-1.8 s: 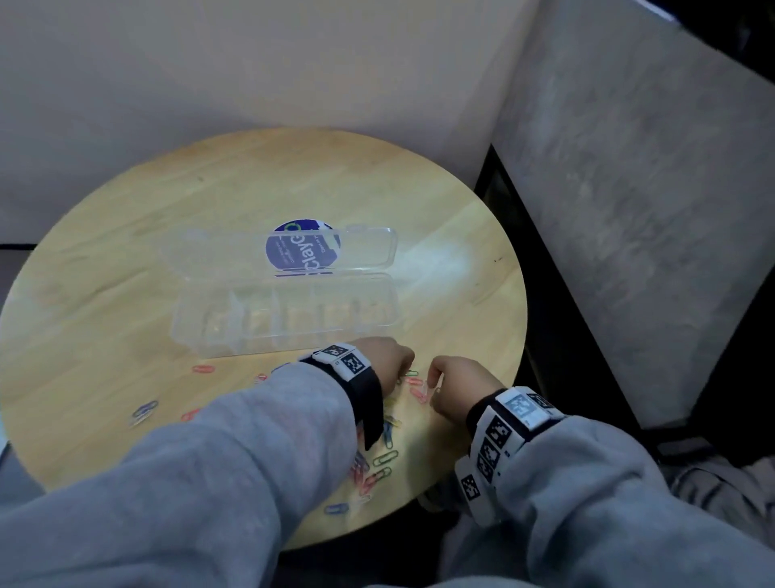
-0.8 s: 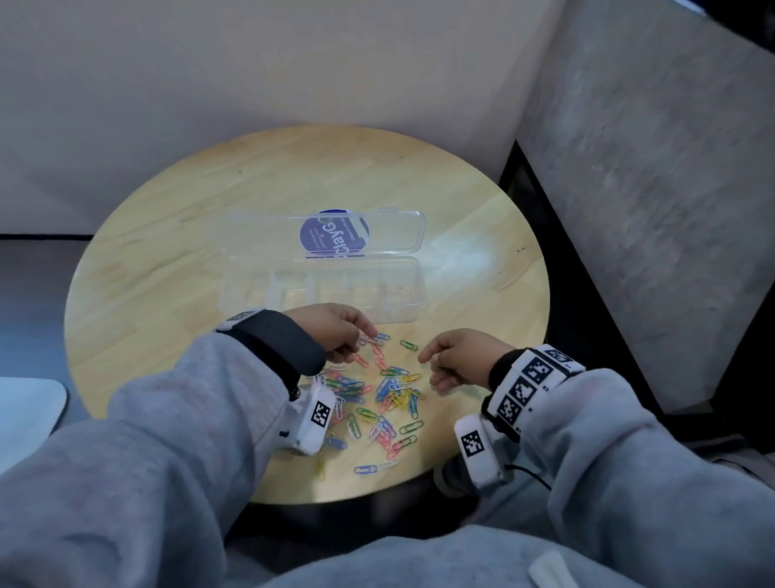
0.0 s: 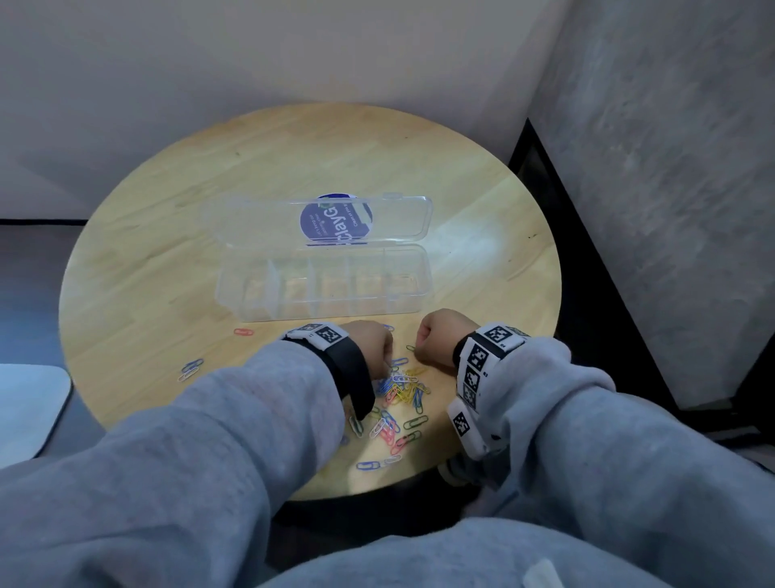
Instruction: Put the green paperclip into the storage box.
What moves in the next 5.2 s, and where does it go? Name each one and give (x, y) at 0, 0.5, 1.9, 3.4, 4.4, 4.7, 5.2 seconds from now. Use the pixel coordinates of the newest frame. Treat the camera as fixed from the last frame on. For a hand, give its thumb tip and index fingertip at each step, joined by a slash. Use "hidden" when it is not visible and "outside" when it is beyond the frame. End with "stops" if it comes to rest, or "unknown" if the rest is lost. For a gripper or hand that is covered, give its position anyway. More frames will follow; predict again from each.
bunch of green paperclips: hidden hidden hidden (453, 355) (436, 271) (412, 274) (402, 284)
bunch of green paperclips: hidden hidden hidden hidden (370, 285) (393, 273) hidden
left hand: (388, 367)/(391, 365) (351, 354)/(356, 349) (365, 404)/(358, 391) (358, 401)/(364, 398) (379, 273)/(404, 273) (397, 249)/(406, 251) (389, 343)/(402, 340)
right hand: (426, 343)/(426, 348) (428, 367)/(414, 380) (424, 397)/(428, 403) (437, 342)/(443, 344) (447, 273)/(426, 258) (438, 262)/(425, 248) (432, 358)/(427, 348)

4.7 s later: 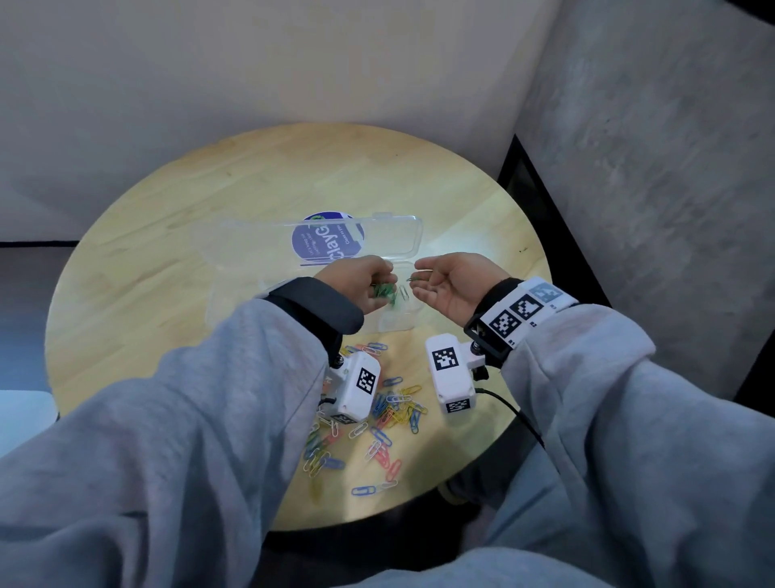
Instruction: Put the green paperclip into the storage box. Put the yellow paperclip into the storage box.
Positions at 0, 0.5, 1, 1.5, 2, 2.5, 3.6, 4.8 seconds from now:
left hand: (388, 268)/(397, 270) (381, 363)/(395, 360) (397, 415)/(404, 403) (381, 399)/(392, 399) (376, 369)/(369, 366) (371, 393)/(380, 392) (369, 381)/(361, 376) (344, 410)/(362, 406)
right hand: (429, 280)/(416, 266) (425, 377)/(420, 367) (422, 396)/(416, 389) (428, 395)/(430, 395) (435, 374)/(443, 373) (441, 374)/(430, 373) (429, 405)/(425, 408) (402, 401)/(410, 400)

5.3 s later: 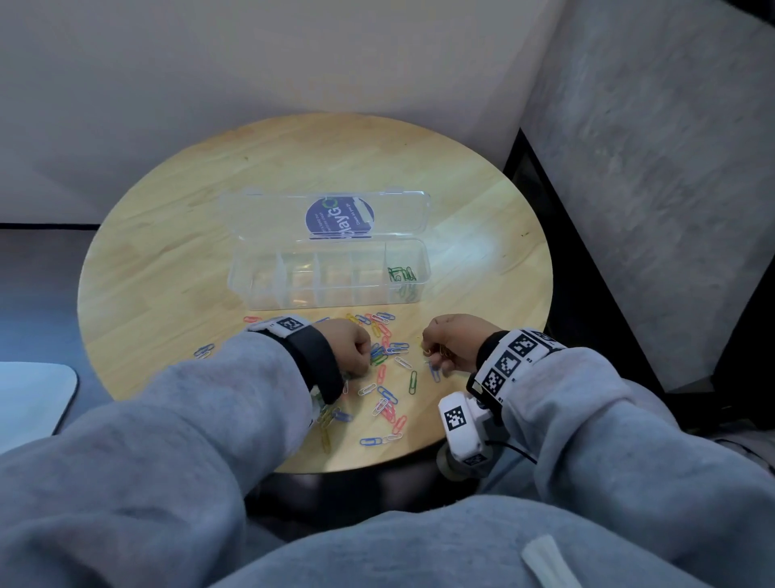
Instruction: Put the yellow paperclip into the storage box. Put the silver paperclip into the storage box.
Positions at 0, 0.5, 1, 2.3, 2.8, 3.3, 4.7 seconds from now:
bunch of yellow paperclips: hidden (431, 349) hidden hidden hidden (405, 319) (370, 276)
bunch of yellow paperclips: hidden (339, 317) hidden hidden hidden (330, 297) hidden
left hand: (359, 366)/(361, 365) (324, 314)/(333, 306) (329, 323)/(354, 309) (334, 348)/(324, 346) (339, 338)/(329, 338) (330, 292)/(327, 284) (351, 346)/(354, 344)
right hand: (428, 347)/(433, 342) (428, 341)/(412, 340) (388, 340)/(388, 332) (396, 351)/(395, 348) (390, 345)/(394, 344) (400, 309)/(386, 311) (419, 332)/(418, 328)

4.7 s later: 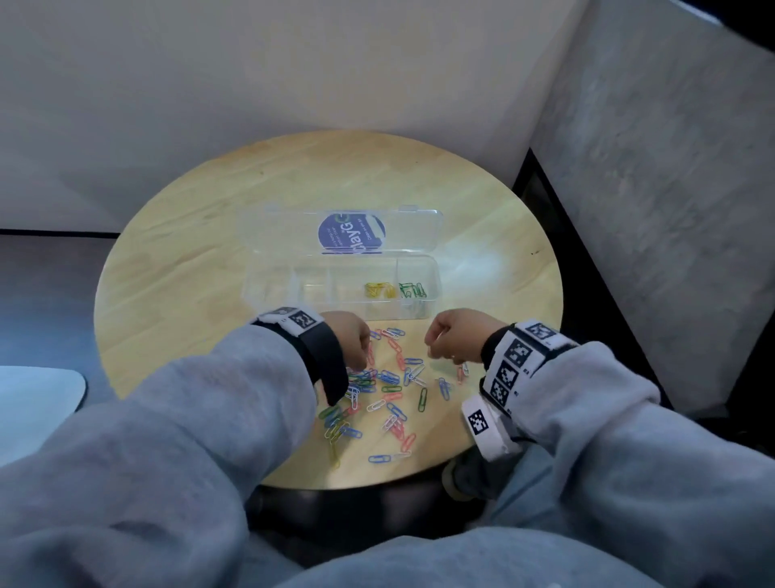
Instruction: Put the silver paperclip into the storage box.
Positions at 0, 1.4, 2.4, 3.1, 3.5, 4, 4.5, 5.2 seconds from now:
bunch of silver paperclips: hidden (440, 359) hidden hidden (475, 379) hidden hidden (454, 366)
left hand: (361, 361)/(364, 359) (368, 396)/(368, 394) (392, 386)/(380, 381) (375, 406)/(387, 405) (370, 409)/(378, 406) (378, 390)/(373, 379) (375, 373)/(377, 379) (387, 411)/(390, 413)
right hand: (430, 349)/(428, 345) (439, 368)/(444, 363) (457, 383)/(474, 377) (470, 372)/(475, 374) (469, 370)/(464, 373) (447, 383)/(448, 381) (448, 378)/(453, 374) (453, 360)/(440, 364)

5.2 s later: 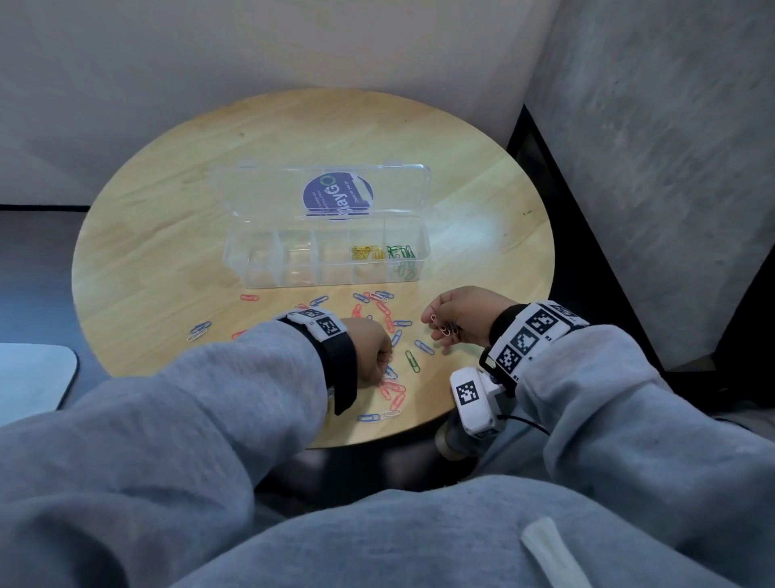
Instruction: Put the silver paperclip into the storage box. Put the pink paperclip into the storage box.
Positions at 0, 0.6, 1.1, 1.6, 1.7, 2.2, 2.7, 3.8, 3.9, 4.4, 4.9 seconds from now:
bunch of silver paperclips: hidden hidden (332, 311) (319, 277) (315, 263) (312, 226) hidden hidden hidden hidden hidden
bunch of silver paperclips: (443, 326) hidden hidden (419, 290) (414, 275) (360, 237) hidden (333, 255) stops
left hand: (376, 372)/(379, 374) (339, 325)/(336, 317) (314, 313)/(344, 314) (328, 259)/(343, 263) (320, 238)/(337, 243) (314, 203)/(331, 210) (341, 238)/(350, 229) (384, 357)/(385, 352) (381, 356)/(382, 353) (375, 358)/(380, 348) (374, 354)/(378, 344)
right hand: (442, 320)/(428, 324) (392, 418)/(383, 406) (395, 378)/(390, 383) (406, 285)/(394, 281) (410, 267)/(397, 265) (366, 231)/(349, 223) (369, 230)/(355, 226) (433, 318)/(436, 320) (433, 321)/(437, 330) (452, 316)/(445, 318) (465, 340)/(471, 343)

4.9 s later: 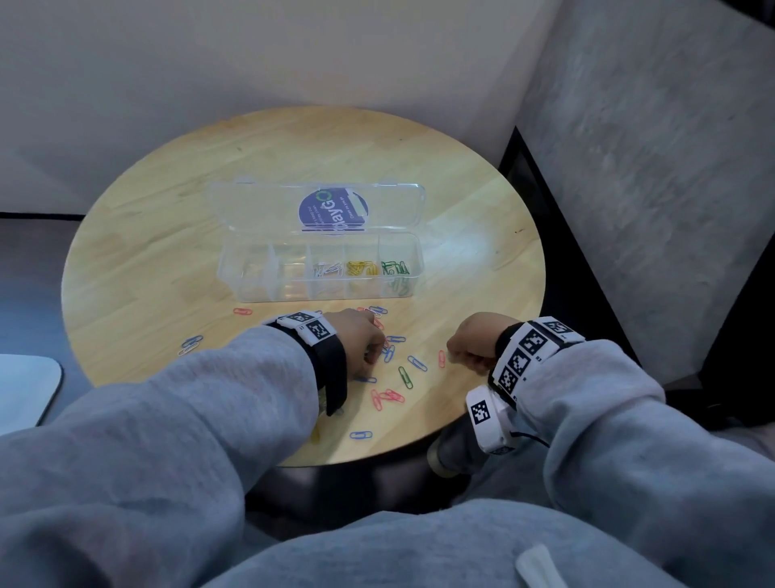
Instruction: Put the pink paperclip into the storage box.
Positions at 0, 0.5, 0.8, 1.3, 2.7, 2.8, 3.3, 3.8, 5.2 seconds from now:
bunch of pink paperclips: hidden hidden hidden (431, 368) (435, 333) (433, 331) (446, 337) hidden (401, 310)
left hand: (367, 369)/(371, 359) (363, 361)/(365, 348) (370, 359)/(370, 352) (361, 354)/(363, 356) (378, 408)/(385, 400) (375, 408)/(381, 401) (342, 340)/(341, 335) (340, 385)/(341, 377) (342, 313)/(335, 315)
right hand: (457, 356)/(463, 359) (436, 358)/(453, 357) (449, 362)/(449, 363) (434, 359)/(419, 361) (434, 338)/(446, 333) (432, 333)/(433, 329) (441, 326)/(429, 331) (404, 334)/(401, 325) (394, 315)/(400, 317)

